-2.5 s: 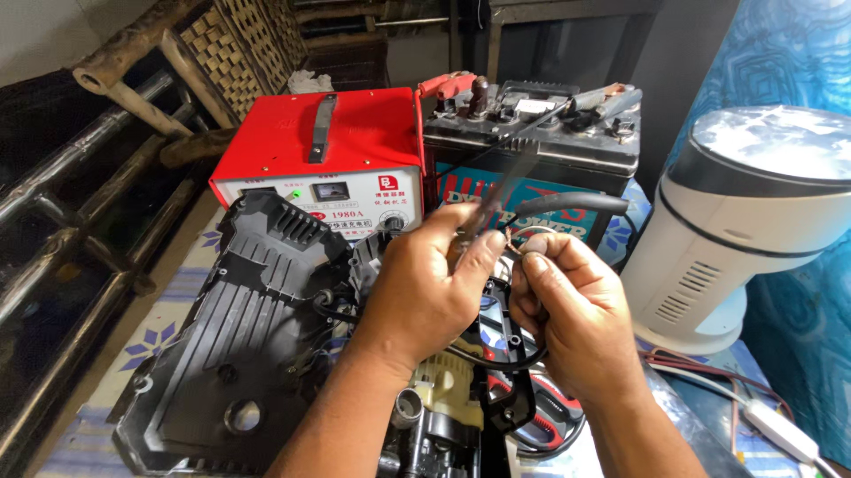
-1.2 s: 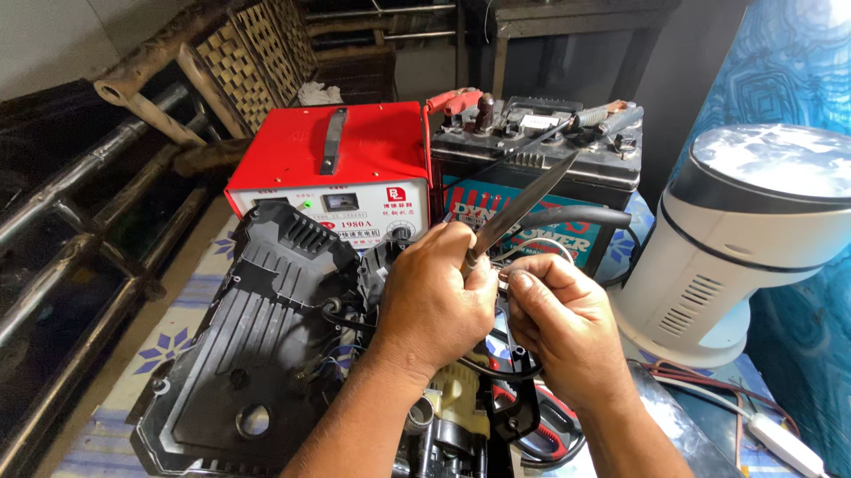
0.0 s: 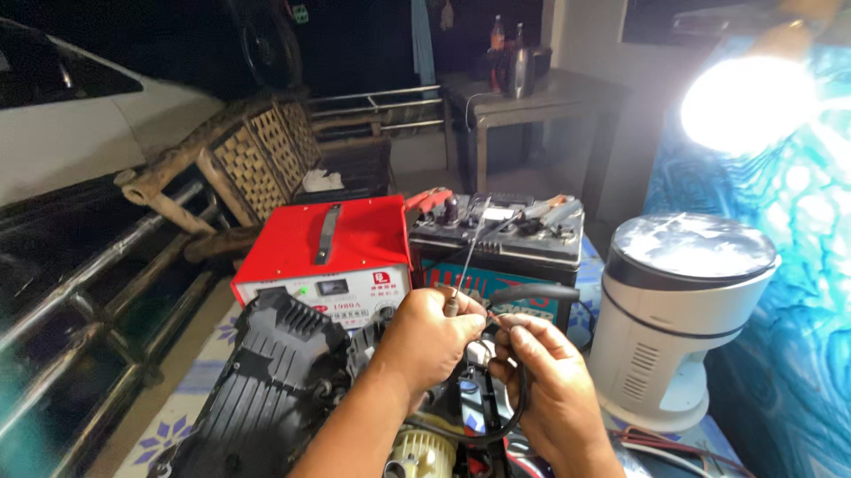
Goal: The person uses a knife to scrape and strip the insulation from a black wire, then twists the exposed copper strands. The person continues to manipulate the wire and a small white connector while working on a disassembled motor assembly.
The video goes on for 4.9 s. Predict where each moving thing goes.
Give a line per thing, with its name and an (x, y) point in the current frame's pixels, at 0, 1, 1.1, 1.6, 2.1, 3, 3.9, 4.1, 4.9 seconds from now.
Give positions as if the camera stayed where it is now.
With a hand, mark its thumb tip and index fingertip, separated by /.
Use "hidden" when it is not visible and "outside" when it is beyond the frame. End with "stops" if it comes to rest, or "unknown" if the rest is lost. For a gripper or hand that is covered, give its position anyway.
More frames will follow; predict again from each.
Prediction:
long-bladed knife: (463, 275) (493, 279) (492, 282) (442, 295) (402, 309) (411, 317) (462, 296) (452, 290) (451, 294)
black cable with stripped wire ends: (468, 439) (473, 419) (468, 423) (267, 419) (287, 434) (281, 440) (411, 446) stops
left hand: (482, 321)/(482, 322) (521, 330)/(509, 330) (518, 330)/(506, 331) (443, 349)/(452, 347) (417, 354)/(421, 341) (423, 360)/(427, 348) (472, 340)/(469, 348) stops
right hand: (520, 335)/(507, 324) (523, 327)/(512, 312) (523, 329)/(512, 312) (474, 334)/(465, 329) (460, 338)/(444, 328) (472, 347)/(458, 340) (498, 332)/(491, 339) (493, 332)/(486, 340) (490, 336)/(482, 339)

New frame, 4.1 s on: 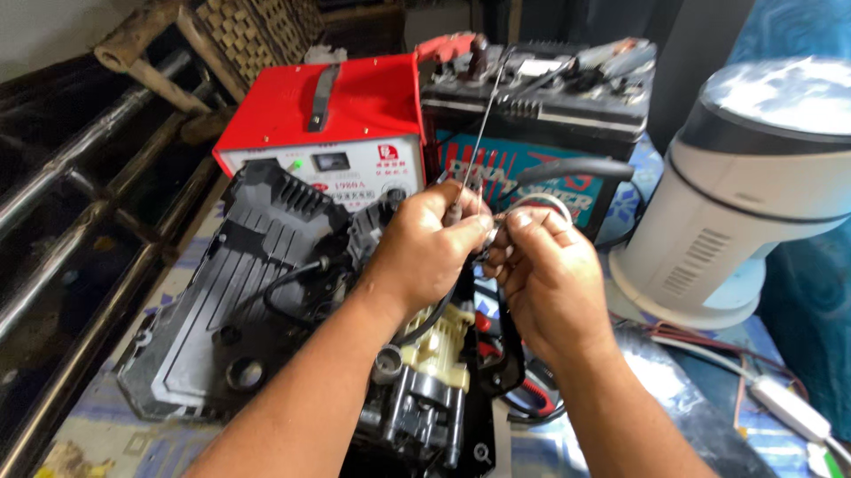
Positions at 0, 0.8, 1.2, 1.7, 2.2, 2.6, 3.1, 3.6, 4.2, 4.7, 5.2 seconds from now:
long-bladed knife: (471, 162) (469, 166) (473, 168) (482, 169) (479, 172) (469, 166) (475, 174) (480, 174) stops
right hand: (518, 216)/(508, 225) (514, 219)/(503, 223) (521, 215)/(511, 220) (514, 221)/(500, 225) (510, 228)/(499, 225) (502, 228)/(487, 234) (513, 222)/(500, 231) (517, 227)/(505, 223) (517, 222)/(506, 232) (510, 225)/(499, 226) (510, 225)/(500, 226)

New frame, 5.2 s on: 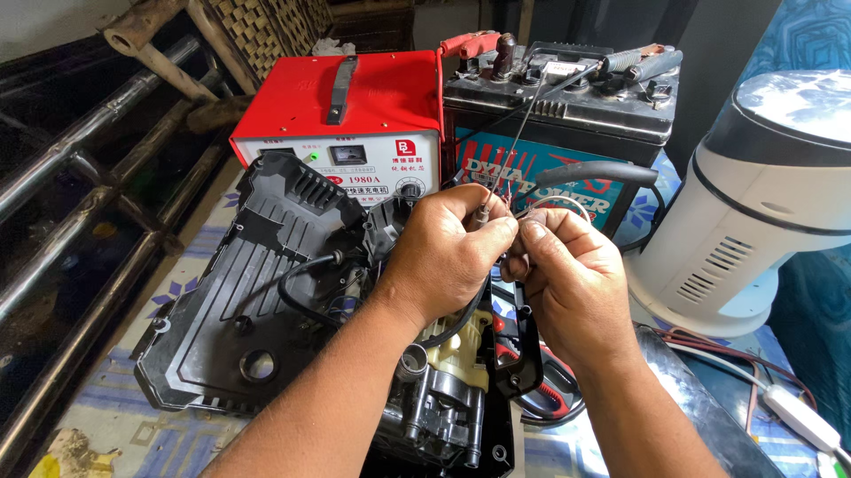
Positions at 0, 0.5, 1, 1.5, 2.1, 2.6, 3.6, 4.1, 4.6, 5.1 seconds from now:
long-bladed knife: (504, 167) (505, 170) (492, 163) (493, 163) (477, 162) (475, 161) (478, 163) (469, 160) (482, 164) (488, 166)
left hand: (510, 222)/(505, 236) (511, 225)/(506, 238) (505, 217)/(502, 229) (507, 220)/(504, 230) (503, 207)/(493, 225) (500, 206)/(495, 223) (504, 210)/(500, 224) (496, 207)/(494, 226) (503, 212)/(500, 227) (510, 213)/(506, 230)
right hand: (532, 225)/(521, 226) (534, 225)/(522, 227) (533, 229)/(527, 230) (538, 224)/(532, 223) (530, 236)/(527, 232) (507, 244)/(511, 220) (532, 226)/(517, 246) (504, 246)/(510, 218) (526, 230)/(512, 240) (530, 226)/(515, 250)

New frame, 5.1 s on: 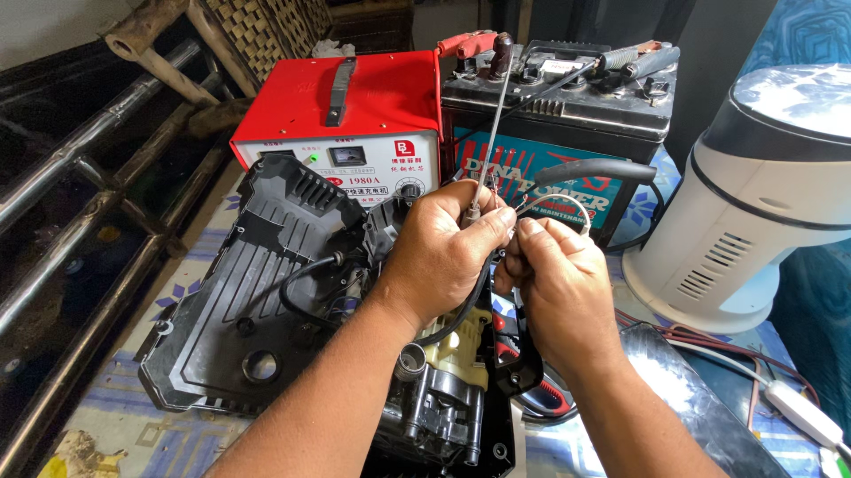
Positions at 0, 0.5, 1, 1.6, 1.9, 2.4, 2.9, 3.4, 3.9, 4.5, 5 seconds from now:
left hand: (507, 211)/(504, 228) (502, 208)/(501, 224) (508, 212)/(506, 225) (512, 215)/(508, 230) (504, 210)/(504, 224) (503, 202)/(503, 218) (505, 207)/(505, 223) (506, 209)/(507, 223) (513, 220)/(513, 235) (500, 225)/(505, 230) (501, 228)/(510, 237)
right hand: (528, 224)/(514, 248) (526, 237)/(529, 211) (524, 226)/(517, 244) (546, 211)/(526, 262) (530, 230)/(533, 213) (527, 228)/(519, 225) (527, 227)/(514, 247) (562, 206)/(538, 238) (539, 228)/(535, 207) (540, 223)/(539, 208) (549, 214)/(534, 230)

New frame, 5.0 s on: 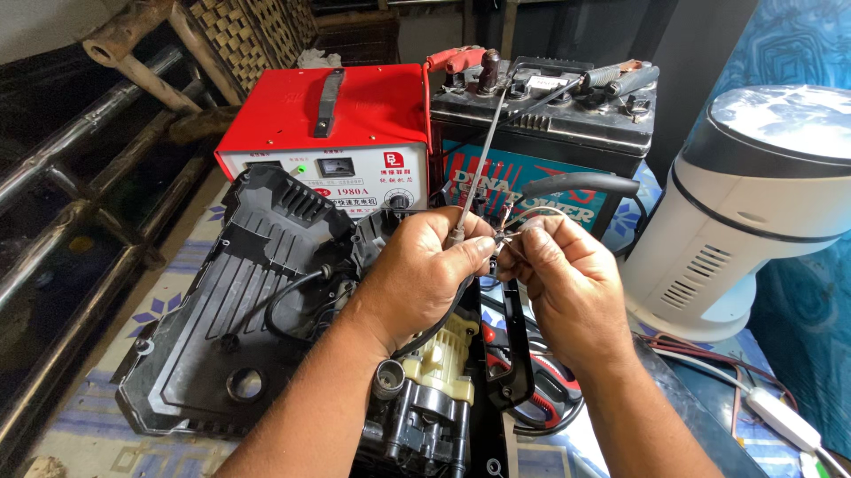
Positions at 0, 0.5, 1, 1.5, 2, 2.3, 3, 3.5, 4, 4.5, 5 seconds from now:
long-bladed knife: (475, 185) (480, 189) (483, 191) (475, 192) (477, 190) (486, 196) (463, 186) (459, 188) stops
right hand: (536, 228)/(522, 244) (532, 231)/(517, 256) (551, 217)/(524, 243) (529, 239)/(519, 228) (528, 237)/(514, 242) (533, 235)/(518, 256) (505, 251)/(503, 230) (510, 250)/(509, 223) (516, 249)/(516, 219) (523, 247)/(534, 211) (498, 252)/(520, 245)

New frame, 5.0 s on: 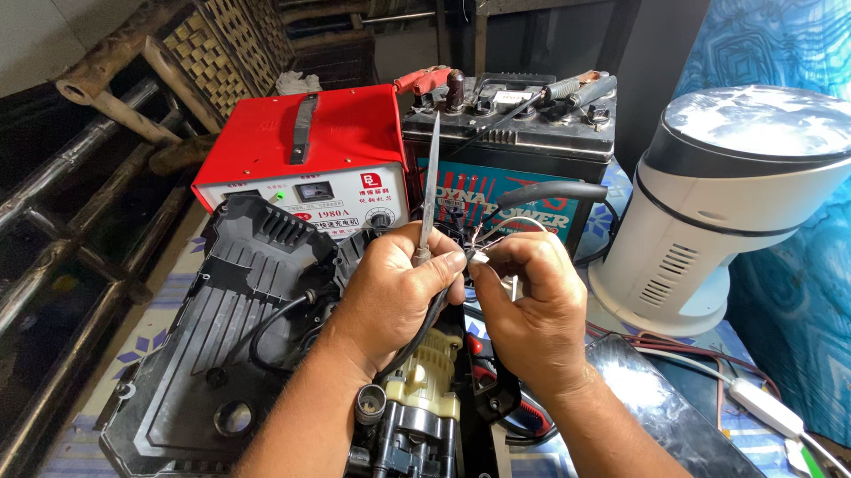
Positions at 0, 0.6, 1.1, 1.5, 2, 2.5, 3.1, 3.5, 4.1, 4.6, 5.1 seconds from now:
long-bladed knife: (428, 207) (429, 205) (435, 207) (431, 206) (429, 207) (444, 212) (460, 216) (430, 201) (443, 210) (426, 200) (423, 196)
black cable with stripped wire ends: (395, 362) (395, 362) (396, 363) (395, 364) (396, 360) (397, 364) (402, 366) (412, 367) (414, 368) (409, 363) (412, 358)
left hand: (461, 258)/(463, 270) (461, 259)/(462, 268) (463, 258)/(464, 269) (460, 256)/(462, 266) (459, 257)/(460, 269) (470, 269)/(469, 273) (479, 280)/(470, 281) (462, 248)/(465, 256) (466, 259)/(469, 268) (450, 252)/(452, 265) (450, 247)/(453, 259)
right hand: (475, 266)/(495, 259) (482, 260)/(488, 254) (492, 254)/(486, 265) (509, 244)/(493, 266) (492, 259)/(487, 260) (509, 246)/(497, 241) (501, 253)/(487, 251) (489, 262)/(475, 263) (497, 258)/(479, 247) (507, 252)/(503, 242) (511, 245)/(507, 238)

